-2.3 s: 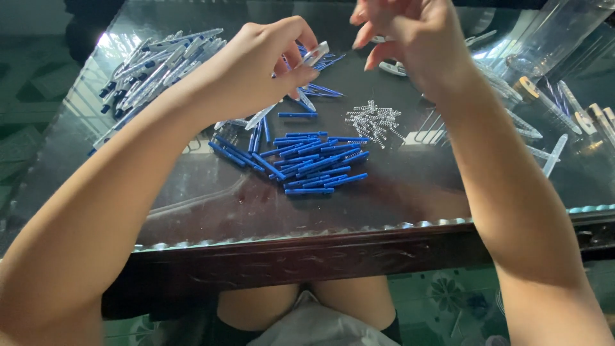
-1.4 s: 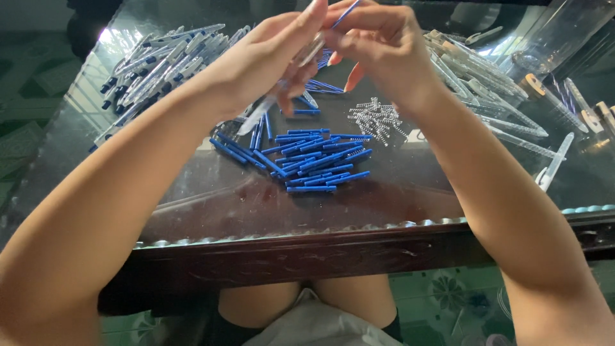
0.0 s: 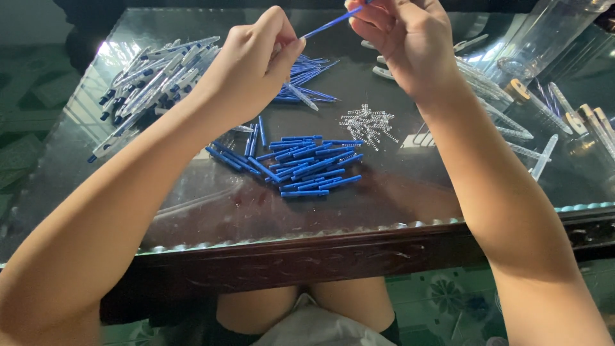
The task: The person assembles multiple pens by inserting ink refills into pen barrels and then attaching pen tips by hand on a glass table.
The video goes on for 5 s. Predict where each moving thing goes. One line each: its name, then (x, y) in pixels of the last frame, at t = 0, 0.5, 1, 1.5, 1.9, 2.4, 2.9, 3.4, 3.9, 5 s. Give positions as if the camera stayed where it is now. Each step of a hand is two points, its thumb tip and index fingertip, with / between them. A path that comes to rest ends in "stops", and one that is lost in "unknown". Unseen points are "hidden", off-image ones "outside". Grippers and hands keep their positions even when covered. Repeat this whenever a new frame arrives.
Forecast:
clear pen barrel with white clip: (279, 60) (282, 58) (289, 63) (286, 39) (295, 42) (300, 48) (295, 25) hidden hidden hidden
clear pen barrel with white clip: hidden hidden hidden hidden hidden hidden hidden hidden (399, 81) (312, 66)
blue pen plunger tube: (363, 6) (354, 7) (360, 7) (330, 17) (324, 39) (315, 48) (320, 19) hidden hidden hidden
left hand: (298, 44)/(288, 54) (297, 44)/(288, 54) (303, 64)/(316, 20) (307, 46)/(296, 8) (310, 50)/(296, 31) (316, 56)/(296, 34) (301, 40)/(294, 13) (212, 46)/(186, 8) (262, 20)/(229, 43) (307, 83)/(300, 81)
right hand: outside outside outside (351, 7)/(330, 15) (332, 36)/(319, 32) (338, 32)/(338, 74) (351, 25)/(338, 72) (425, 96)/(431, 87) (402, 86)/(399, 82) (357, 94)/(362, 92)

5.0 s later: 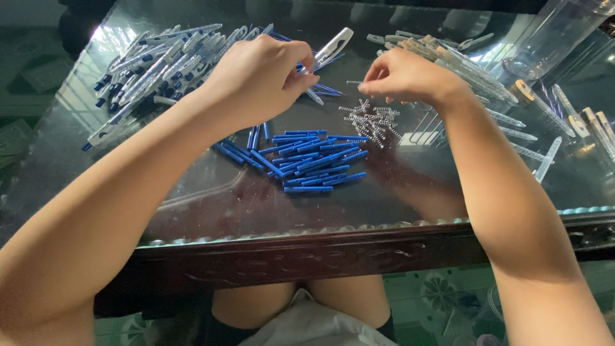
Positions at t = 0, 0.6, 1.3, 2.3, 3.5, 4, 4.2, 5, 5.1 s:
clear pen barrel with white clip: (317, 58) (316, 64) (318, 66) (306, 42) (283, 97) (243, 92) (234, 84) (286, 45) (286, 45)
thin blue ink refill: hidden hidden hidden (325, 70) (357, 17) (314, 4) outside (328, 30) (328, 31)
blue pen plunger tube: (306, 133) (306, 133) (306, 133) (306, 133) (306, 133) (306, 133) (308, 128) (372, 4) (370, 7)
left hand: (311, 74)/(304, 72) (307, 76)/(301, 77) (307, 76)/(302, 76) (300, 71)/outside (338, 42)/(335, 57) outside/(302, 3) (288, 2)/(271, 26) (314, 36)/(312, 46) (315, 35)/(312, 47)
right hand: (360, 88)/(365, 87) (357, 70)/(353, 71) (348, 36)/(339, 22) (354, 67)/(346, 76) (337, 41)/(345, 39) (302, 98)/(306, 41) (314, 128)/(310, 121) (357, 18)/(354, 9) (354, 20)/(351, 11)

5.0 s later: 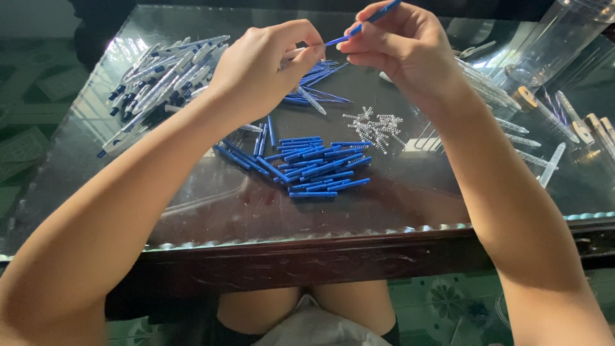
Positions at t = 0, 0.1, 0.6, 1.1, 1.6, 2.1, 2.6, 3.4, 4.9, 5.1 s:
clear pen barrel with white clip: (290, 58) (290, 58) (289, 51) (300, 66) (303, 63) (206, 42) hidden hidden hidden hidden
clear pen barrel with white clip: hidden hidden hidden hidden hidden (419, 71) (391, 29) (278, 98) (318, 59) (299, 42)
blue pen plunger tube: (375, 17) (373, 20) (347, 29) (320, 64) (316, 63) hidden hidden hidden hidden hidden
small metal spring: hidden hidden hidden hidden hidden hidden hidden (373, 114) (339, 61) hidden
left hand: (317, 48)/(316, 58) (319, 48)/(316, 59) (316, 43)/(312, 49) (322, 85)/(329, 35) (318, 75)/(321, 47) (209, 44)/(178, 44) (241, 14)/(225, 21) (313, 19)/(286, 80) (342, 71)/(316, 49) (323, 45)/(305, 29)
right hand: (360, 31)/(357, 22) (357, 33)/(354, 24) (374, 17)/(343, 23) (326, 62)/(322, 57) (333, 51)/(329, 62) (400, 84)/(414, 65) (391, 45)/(391, 38) (368, 108)/(375, 113) (339, 46)/(338, 16) (333, 66)/(319, 63)

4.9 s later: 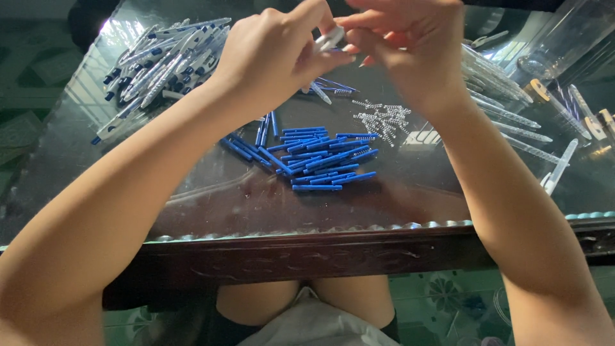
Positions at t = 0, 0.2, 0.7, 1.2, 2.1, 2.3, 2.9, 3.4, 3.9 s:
clear pen barrel with white clip: (322, 44) (303, 25) (304, 46) (308, 46) outside (244, 1) (264, 11) (280, 30) (281, 28)
thin blue ink refill: hidden hidden (328, 62) (372, 1) hidden hidden outside (326, 15) (326, 6)
blue pen plunger tube: (274, 123) (274, 123) (274, 123) (274, 123) (274, 123) (272, 123) (326, 36) outside outside
left hand: (347, 58)/(321, 33) (328, 29)/(310, 12) (330, 51)/(307, 40) (328, 51)/(317, 67) outside outside (295, 2)/(292, 29) (308, 16)/(305, 44) (310, 12)/(308, 42)
right hand: (345, 30)/outside (337, 52)/(323, 49) (368, 88)/(351, 71) (354, 18)/(355, 14) (296, 57)/outside (284, 122)/(272, 123) (361, 62)/(325, 57) outside outside

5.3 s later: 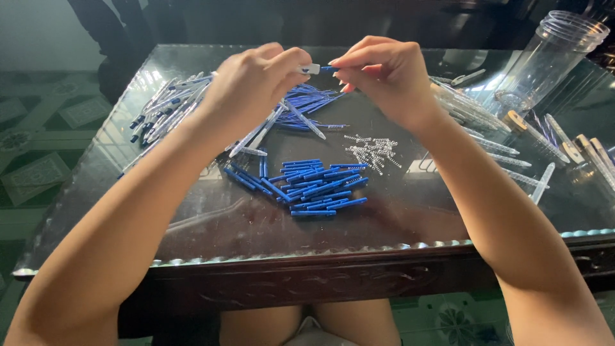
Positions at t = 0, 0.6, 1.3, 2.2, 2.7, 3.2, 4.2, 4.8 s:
clear pen barrel with white clip: (300, 70) (301, 71) (313, 75) (227, 58) hidden hidden hidden hidden
clear pen barrel with white clip: hidden hidden hidden (409, 111) (397, 108) (324, 79) (299, 90) (314, 92)
thin blue ink refill: (317, 126) (317, 126) (317, 126) (317, 126) (317, 126) (317, 126) hidden (355, 35)
small metal spring: (336, 127) (336, 127) (336, 127) (336, 127) (336, 127) (336, 127) hidden (346, 61)
left hand: (302, 74)/(304, 63) (306, 84)/(295, 66) (314, 85)/(303, 71) (240, 65)/(211, 81) (245, 62)/(206, 79) (340, 80)/(338, 67) (296, 96)/(290, 96) (317, 96)/(313, 100)
right hand: (337, 73)/(331, 68) (335, 70)/(330, 75) (344, 65)/(349, 96) (387, 95)/(393, 97) (390, 107)/(393, 107) (332, 71)/(332, 64) (367, 109)/(357, 117) (336, 73)/(336, 71)

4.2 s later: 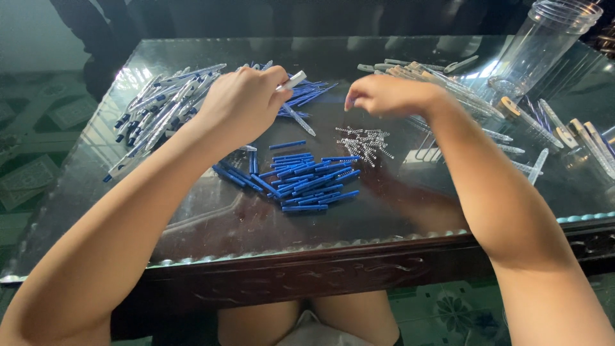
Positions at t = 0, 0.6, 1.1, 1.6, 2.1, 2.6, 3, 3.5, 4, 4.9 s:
clear pen barrel with white clip: (286, 85) (301, 86) (300, 86) (299, 101) (297, 99) (299, 100) (265, 112) (253, 73) (266, 77) (265, 76)
thin blue ink refill: hidden (340, 25) (352, 29) (365, 31) (355, 22) (363, 26) (318, 46) (294, 49) (308, 63) hidden
blue pen plunger tube: (287, 145) (287, 145) (287, 145) (287, 145) (287, 145) (287, 145) (287, 145) (293, 138) (350, 29) (319, 50)
small metal spring: hidden (332, 53) (335, 55) (338, 49) (341, 43) hidden hidden hidden hidden hidden
left hand: (284, 91)/(279, 91) (305, 90)/(301, 94) (306, 90)/(301, 94) (321, 88)/(321, 101) (319, 87)/(320, 97) (321, 84)/(326, 96) (304, 56)/(311, 77) (285, 56)/(286, 82) (295, 66)/(296, 89) (298, 60)/(302, 79)
right hand: (358, 101)/(349, 109) (323, 65)/(324, 63) (324, 70)/(335, 69) (328, 64)/(328, 58) (350, 23)/(344, 34) (326, 61)/(332, 66) (282, 119)/(287, 57) (306, 135)/(288, 128) (352, 24)/(344, 25) (336, 40)/(322, 37)

